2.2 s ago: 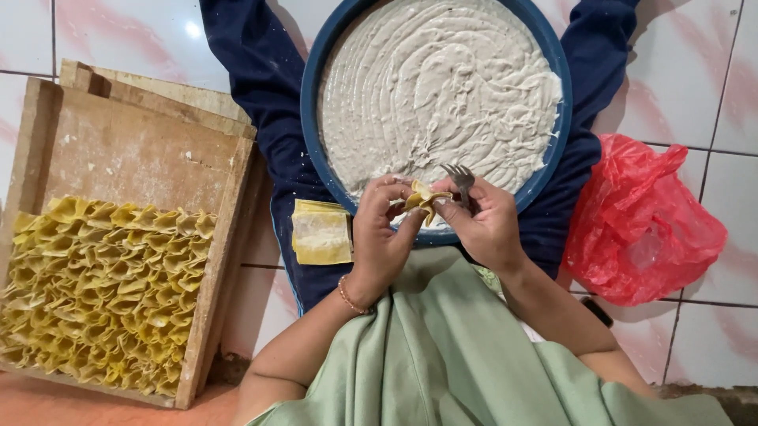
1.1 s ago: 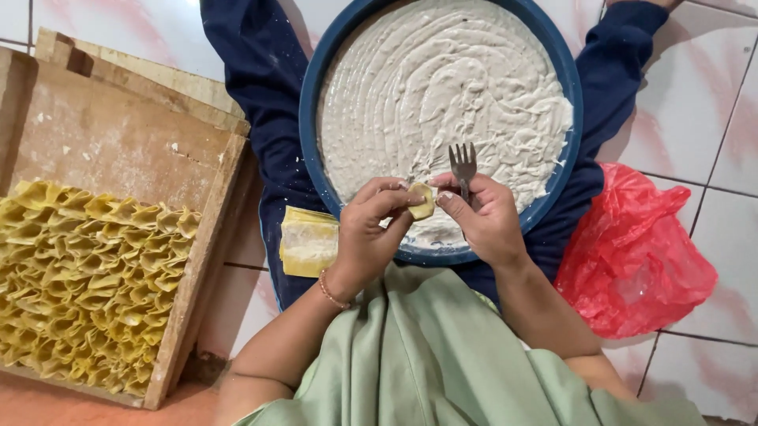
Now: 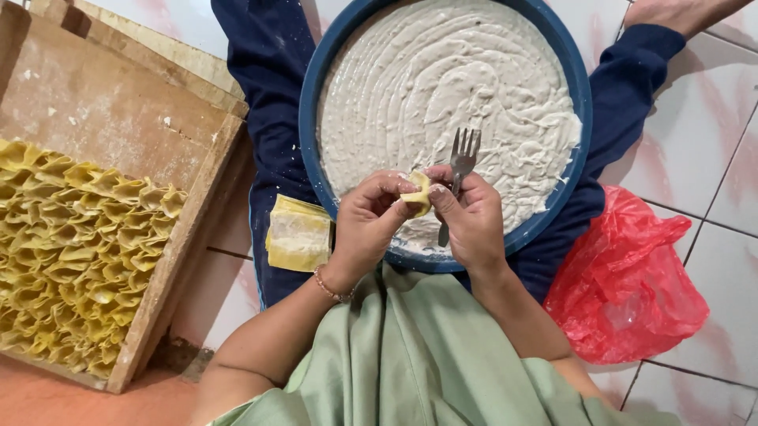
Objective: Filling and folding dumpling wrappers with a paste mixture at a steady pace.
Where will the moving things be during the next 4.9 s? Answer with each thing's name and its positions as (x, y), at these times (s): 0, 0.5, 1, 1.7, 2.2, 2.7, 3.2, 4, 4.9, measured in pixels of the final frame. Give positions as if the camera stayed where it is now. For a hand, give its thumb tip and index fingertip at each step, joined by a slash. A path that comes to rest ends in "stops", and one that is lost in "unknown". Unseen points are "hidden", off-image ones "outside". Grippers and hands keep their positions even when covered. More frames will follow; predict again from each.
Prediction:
metal fork: (457, 179) (475, 150) (430, 164) (412, 171) (406, 173) (405, 172) (406, 171) (416, 178) (443, 224)
folded yellow dumpling: (416, 194) (319, 148) (67, 148) outside (14, 148) hidden hidden hidden hidden
left hand: (419, 198)/(412, 190) (323, 156)/(314, 148) (80, 148)/(76, 157) outside outside/(12, 165) (11, 152)/(23, 157) (8, 158)/(24, 161) (53, 134)/(45, 123) (312, 262)/(311, 260)
right hand: (431, 185)/(430, 170) (470, 163)/(457, 149) (425, 192)/(414, 167) (405, 199)/(398, 174) (400, 197)/(392, 174) (398, 195)/(390, 170) (399, 195)/(391, 170) (414, 196)/(405, 171) (446, 231)/(453, 223)

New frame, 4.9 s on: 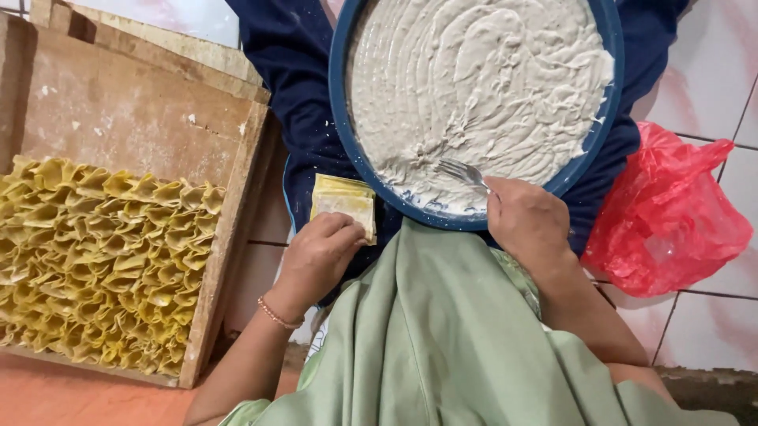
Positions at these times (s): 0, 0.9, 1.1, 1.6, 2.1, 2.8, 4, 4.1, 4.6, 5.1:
metal fork: (483, 183) (473, 173) (481, 179) (468, 189) (474, 188) (485, 178) (471, 191) (473, 192) (499, 169) (487, 188)
yellow square dumpling wrapper: (343, 209) (349, 165) (379, 164) (420, 177) (405, 171) (361, 164) (413, 172) (411, 172) (378, 159) (371, 161)
left hand: (363, 238)/(362, 236) (330, 152)/(333, 141) (362, 146)/(367, 135) (392, 150)/(414, 138) (376, 146)/(399, 133) (325, 148)/(347, 127) (383, 147)/(409, 133) (381, 145)/(408, 132) (337, 136)/(366, 122) (335, 144)/(356, 127)
right hand: (488, 190)/(492, 181) (482, 182)/(472, 167) (490, 187)/(479, 175) (474, 192)/(472, 186) (485, 188)/(483, 189) (492, 185)/(496, 191) (482, 191)/(476, 187) (481, 190)/(475, 187) (511, 178)/(507, 173) (492, 192)/(493, 188)

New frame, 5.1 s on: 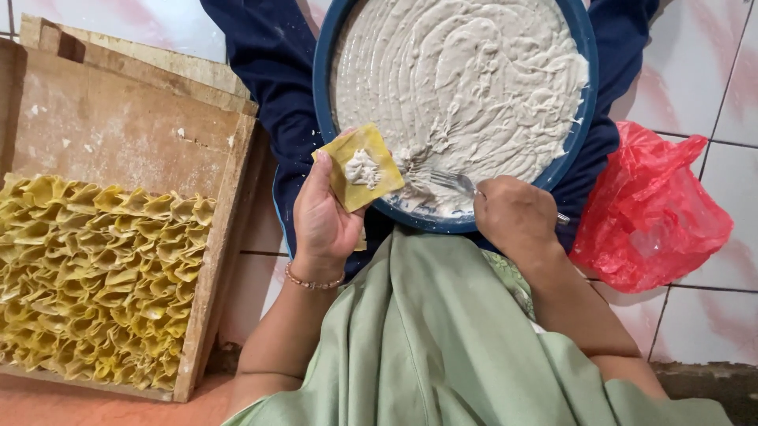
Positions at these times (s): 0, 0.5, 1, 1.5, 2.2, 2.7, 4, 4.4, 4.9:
metal fork: (475, 191) (484, 179) (474, 189) (496, 184) (527, 247) (550, 229) (558, 226) (552, 219) (535, 233)
yellow square dumpling wrapper: (360, 168) (362, 169) (427, 206) (426, 220) (457, 202) (485, 215) (473, 204) (476, 202) (476, 215)
left hand: (322, 152)/(343, 135) (324, 153)/(345, 137) (413, 160)/(424, 182) (410, 165)/(421, 184) (431, 160)/(471, 161) (481, 180)/(506, 215) (443, 163)/(487, 180) (460, 191)/(482, 176) (477, 209)/(482, 186)
right hand: (480, 194)/(481, 191) (498, 184)/(486, 177) (490, 188)/(486, 189) (508, 179)/(506, 186) (486, 217)/(486, 219) (507, 208)/(521, 211) (496, 208)/(508, 201) (487, 203)/(501, 199) (479, 207)/(488, 206)

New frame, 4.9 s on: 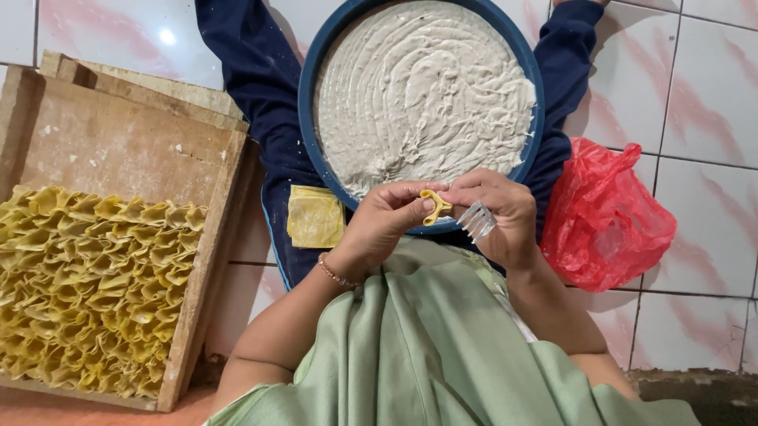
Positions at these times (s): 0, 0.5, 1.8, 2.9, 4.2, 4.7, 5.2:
metal fork: (483, 218) (470, 216) (478, 182) (478, 167) (475, 168) (470, 168) (476, 171)
yellow square dumpling wrapper: (435, 206) (429, 204) (414, 191) (432, 189) (429, 192) stops
left hand: (435, 201)/(440, 183) (435, 199)/(439, 181) (408, 187)/(413, 174) (426, 201)/(424, 176) (422, 202)/(419, 180) (420, 199)/(415, 181) (416, 196)/(410, 181)
right hand: (436, 199)/(443, 196) (431, 201)/(437, 195) (448, 187)/(441, 173) (441, 186)/(443, 164) (439, 177)/(438, 164) (431, 184)/(436, 167) (437, 184)/(442, 175)

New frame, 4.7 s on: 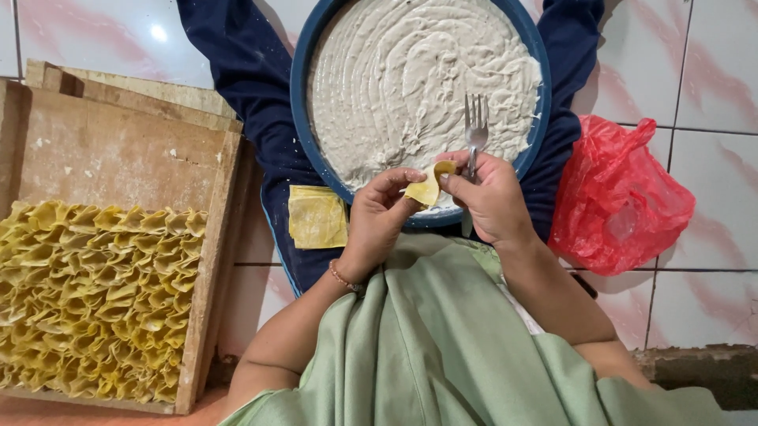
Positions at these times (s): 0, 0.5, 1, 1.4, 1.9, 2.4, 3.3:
metal fork: (473, 157) (479, 160) (471, 168) (465, 175) (452, 174) (438, 189) (450, 180)
yellow square dumpling wrapper: (430, 185) (426, 184) (422, 186) (416, 186) (409, 184) (404, 165) (417, 164)
left hand: (422, 193)/(416, 174) (417, 190)/(411, 174) (417, 190)/(410, 174) (415, 186)/(406, 173) (407, 182)/(401, 169) (398, 178)/(395, 156) (403, 180)/(401, 157)
right hand: (433, 176)/(437, 158) (439, 176)/(443, 166) (432, 178)/(433, 169) (431, 183)/(426, 174) (427, 196)/(421, 177) (420, 182)/(414, 160) (426, 166)/(420, 156)

